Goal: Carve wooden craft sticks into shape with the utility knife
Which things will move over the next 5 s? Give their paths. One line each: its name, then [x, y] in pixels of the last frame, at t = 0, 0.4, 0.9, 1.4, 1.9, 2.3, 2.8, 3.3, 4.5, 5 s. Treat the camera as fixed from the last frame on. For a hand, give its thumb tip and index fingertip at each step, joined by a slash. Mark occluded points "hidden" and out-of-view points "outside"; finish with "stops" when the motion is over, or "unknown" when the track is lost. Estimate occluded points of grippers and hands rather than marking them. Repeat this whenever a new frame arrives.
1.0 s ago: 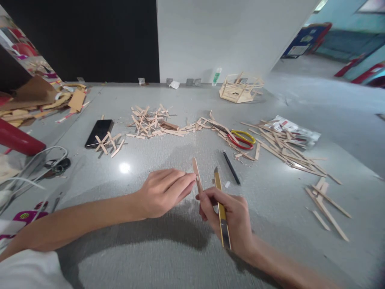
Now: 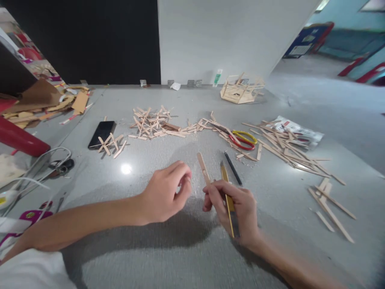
wooden craft stick: [204, 169] [196, 175] [187, 174] [187, 176] [189, 177] [178, 149] [175, 145] [176, 148] [169, 151] [178, 162]
yellow utility knife: [230, 202] [228, 208] [220, 191] [218, 190] [225, 187] [229, 210] [187, 208] [199, 142] [241, 150] [237, 172]
left hand: [188, 180]/[190, 189] [195, 161]/[200, 170] [189, 167]/[181, 180] [189, 168]/[180, 181] [189, 171]/[182, 183] [175, 143]/[171, 158] [171, 136]/[166, 154] [172, 139]/[167, 154] [170, 148]/[162, 159] [177, 159]/[175, 162]
right hand: [208, 184]/[205, 196] [203, 192]/[202, 207] [203, 181]/[200, 174] [200, 180]/[199, 176] [200, 177]/[200, 184] [202, 189]/[199, 190] [204, 211]/[191, 214] [203, 147]/[203, 154] [233, 155]/[234, 156] [223, 163]/[219, 161]

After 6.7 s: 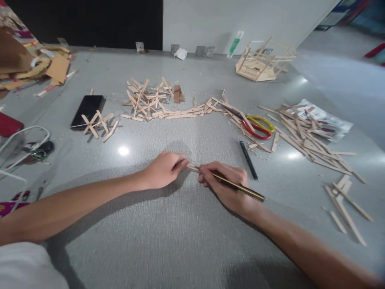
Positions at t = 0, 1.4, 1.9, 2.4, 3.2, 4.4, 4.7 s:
yellow utility knife: [232, 184] [214, 207] [216, 207] [215, 206] [215, 208] stops
right hand: [203, 169]/[201, 176] [203, 183]/[194, 183] [204, 184]/[196, 187] stops

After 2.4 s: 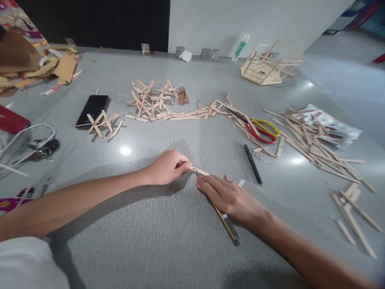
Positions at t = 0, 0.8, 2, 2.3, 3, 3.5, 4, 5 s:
wooden craft stick: [197, 170] [197, 170] [196, 170] [196, 170] [194, 166] [222, 154] [231, 173] [234, 181]
yellow utility knife: [218, 210] [217, 212] [215, 211] [215, 212] [215, 210] [224, 220] [224, 219] [265, 241]
left hand: [192, 165]/[181, 177] [192, 164]/[180, 176] [192, 165]/[182, 177] [191, 164]/[183, 177] [193, 160]/[183, 175] [199, 158]/[204, 170] [206, 170]/[209, 177] [217, 192]/[218, 188]
right hand: [205, 187]/[197, 190] [208, 187]/[197, 187] [207, 186]/[198, 190] [206, 187]/[198, 190] [212, 182]/[204, 186] [209, 192]/[203, 186] [212, 190]/[203, 187] [244, 208]/[262, 192]

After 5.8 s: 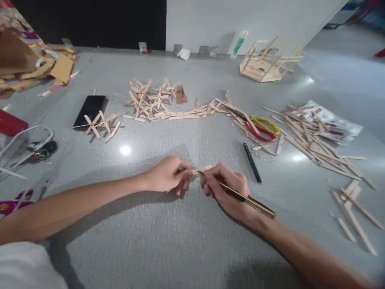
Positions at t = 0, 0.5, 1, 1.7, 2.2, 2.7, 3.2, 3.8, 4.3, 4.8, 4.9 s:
wooden craft stick: [199, 170] [199, 171] [198, 171] [199, 171] [197, 171] [196, 172] [198, 176] [205, 167] [220, 184] [214, 183] [207, 178]
yellow utility knife: [238, 195] [236, 196] [230, 196] [232, 196] [232, 195] [223, 199] [235, 205] [238, 194] [266, 216] [272, 218] [266, 213]
left hand: [196, 173]/[189, 188] [194, 174]/[186, 188] [194, 174]/[183, 188] [195, 174]/[184, 188] [196, 174]/[183, 189] [195, 174]/[183, 188] [197, 176]/[185, 191] [199, 171]/[196, 184] [213, 194]/[215, 192] [210, 188]/[203, 198] [204, 183]/[196, 194]
right hand: [205, 173]/[207, 183] [204, 175]/[207, 187] [203, 176]/[205, 188] [203, 175]/[205, 186] [201, 175]/[204, 187] [199, 179]/[203, 189] [207, 178]/[208, 190] [223, 165]/[217, 162] [236, 181]/[236, 181] [254, 192]/[245, 172] [255, 192]/[235, 174]

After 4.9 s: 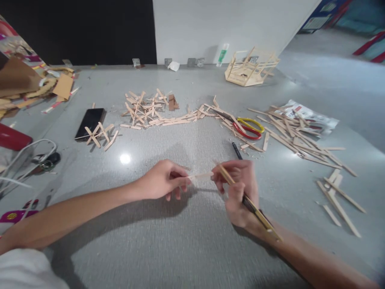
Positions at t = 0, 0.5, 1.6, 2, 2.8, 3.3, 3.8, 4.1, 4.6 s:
wooden craft stick: [199, 177] [190, 171] [188, 171] [189, 171] [188, 171] [190, 171] stops
yellow utility knife: [247, 201] [223, 193] [217, 194] [212, 198] [215, 193] [219, 194] [213, 197] [224, 195] [228, 196]
left hand: [196, 181]/[190, 192] [187, 176]/[179, 187] [188, 178]/[176, 187] [187, 176]/[175, 187] [184, 176]/[175, 187] [186, 177]/[175, 188] [186, 176]/[175, 187] [189, 175]/[182, 184] [192, 173]/[191, 179]
right hand: [235, 183]/[221, 170] [196, 176]/[196, 186] [194, 176]/[197, 187] [191, 179]/[195, 190] [192, 175]/[197, 187] [196, 176]/[197, 186] [192, 177]/[197, 189] [199, 174]/[198, 184] [204, 174]/[199, 181]

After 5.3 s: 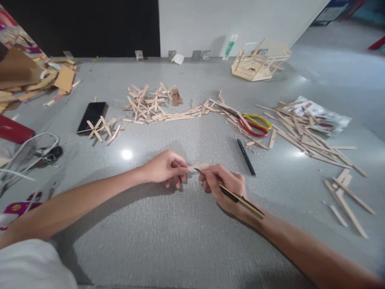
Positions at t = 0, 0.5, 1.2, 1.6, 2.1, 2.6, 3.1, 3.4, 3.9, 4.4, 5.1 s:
yellow utility knife: [231, 193] [224, 192] [223, 190] [223, 190] [220, 189] [215, 187] [220, 189] [222, 190] [221, 190] [214, 204] [226, 199]
right hand: [205, 172]/[202, 179] [200, 171]/[199, 181] [199, 171]/[198, 181] [200, 171]/[198, 181] [196, 170]/[200, 183] [194, 170]/[201, 182] [197, 169]/[199, 182] [198, 169]/[200, 183] [198, 169]/[201, 183] [193, 179]/[194, 189] [205, 174]/[203, 181]

